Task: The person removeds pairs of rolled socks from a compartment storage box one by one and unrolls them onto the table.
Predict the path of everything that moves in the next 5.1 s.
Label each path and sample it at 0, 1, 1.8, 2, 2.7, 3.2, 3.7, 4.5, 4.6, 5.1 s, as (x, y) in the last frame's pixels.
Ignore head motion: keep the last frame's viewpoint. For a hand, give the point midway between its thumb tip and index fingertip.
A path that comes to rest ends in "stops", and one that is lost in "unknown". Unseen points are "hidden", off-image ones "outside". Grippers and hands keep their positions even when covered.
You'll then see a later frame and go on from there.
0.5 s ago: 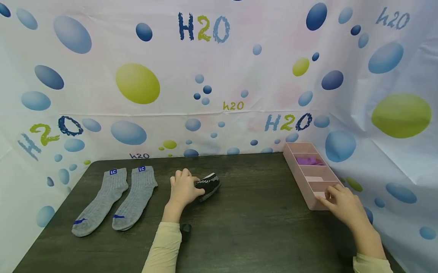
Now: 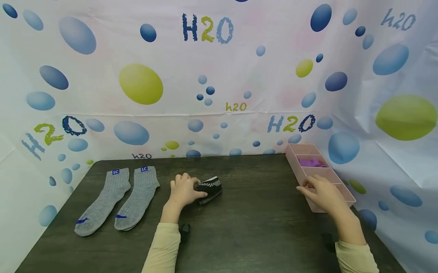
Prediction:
left hand: (204, 190) (203, 186) (210, 185) (209, 186) (213, 176) (214, 170) (213, 164) (201, 158) (199, 156) (199, 164)
right hand: (301, 190) (220, 204) (210, 220) (208, 223) unknown

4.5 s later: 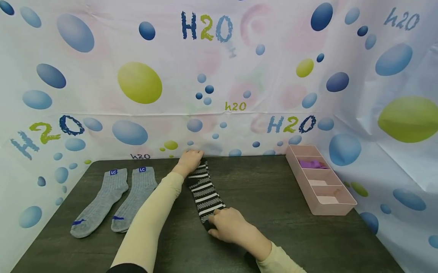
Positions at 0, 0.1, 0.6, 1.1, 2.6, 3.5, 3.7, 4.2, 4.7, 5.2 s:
black and white striped sock: (203, 190) (202, 191) (202, 190) (204, 192) (192, 196) (175, 197) stops
black and white striped sock: (203, 191) (202, 191) (202, 191) (205, 193) (190, 196) (171, 196) (166, 196) stops
left hand: (200, 158) (198, 157) (198, 165) (190, 169) (171, 227) (163, 245) (157, 246) (152, 236) (152, 235) (155, 238)
right hand: (210, 231) (210, 231) (211, 231) (219, 220) (203, 177) unknown

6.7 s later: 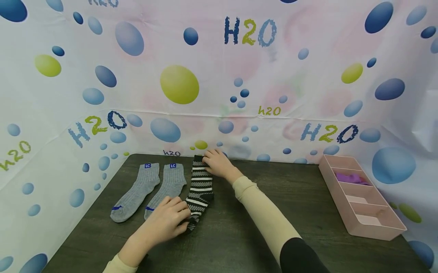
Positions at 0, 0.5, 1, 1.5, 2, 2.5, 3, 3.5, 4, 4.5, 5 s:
black and white striped sock: (201, 192) (201, 190) (217, 188) (226, 195) (228, 194) (232, 202) stops
left hand: (187, 221) (191, 220) (207, 225) (222, 232) (221, 238) (213, 228) (203, 220) (205, 210) (230, 195) (261, 185) (291, 179)
right hand: (204, 166) (207, 161) (219, 164) (225, 168) (226, 172) (230, 171) (249, 175) (282, 189) (318, 203) (355, 217) (372, 225)

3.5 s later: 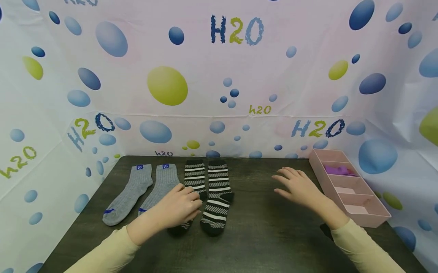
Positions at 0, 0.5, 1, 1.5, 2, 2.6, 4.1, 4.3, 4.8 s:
left hand: (198, 210) (223, 193) (252, 182) (281, 175) (308, 175) (328, 167) (329, 169) stops
right hand: (274, 184) (307, 197) (342, 209) (359, 216) stops

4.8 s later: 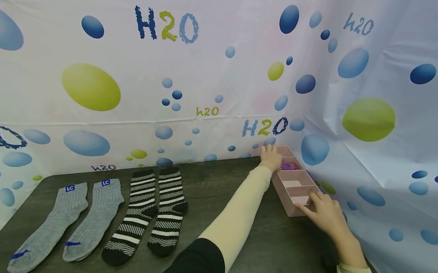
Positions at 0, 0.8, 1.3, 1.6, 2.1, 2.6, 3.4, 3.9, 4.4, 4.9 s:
purple, red and yellow pair of socks: (288, 166) (290, 162) (291, 155) (289, 154) (286, 157) (266, 181) (237, 203) (236, 199) (236, 200) (236, 205)
left hand: (280, 165) (282, 164) (283, 156) (282, 153) (277, 156) (257, 180) (231, 196) (227, 193) (232, 197) (231, 196)
right hand: (302, 206) (302, 207) (302, 207) (303, 207) (304, 207) (304, 207) (303, 207) (304, 207) (303, 206) (276, 201)

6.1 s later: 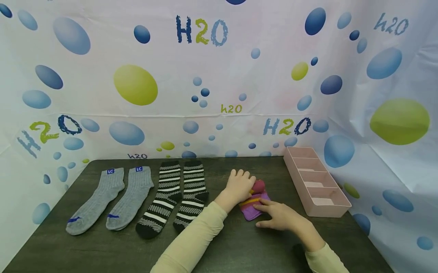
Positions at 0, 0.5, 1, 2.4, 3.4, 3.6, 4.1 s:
purple, red and yellow pair of socks: (254, 199) (249, 203) (249, 203) (244, 199) stops
left hand: (253, 188) (250, 184) (250, 182) (243, 172) (237, 168) (237, 163) (238, 167)
right hand: (255, 216) (253, 227) (252, 228) (254, 229) (255, 233) (258, 235) (258, 235)

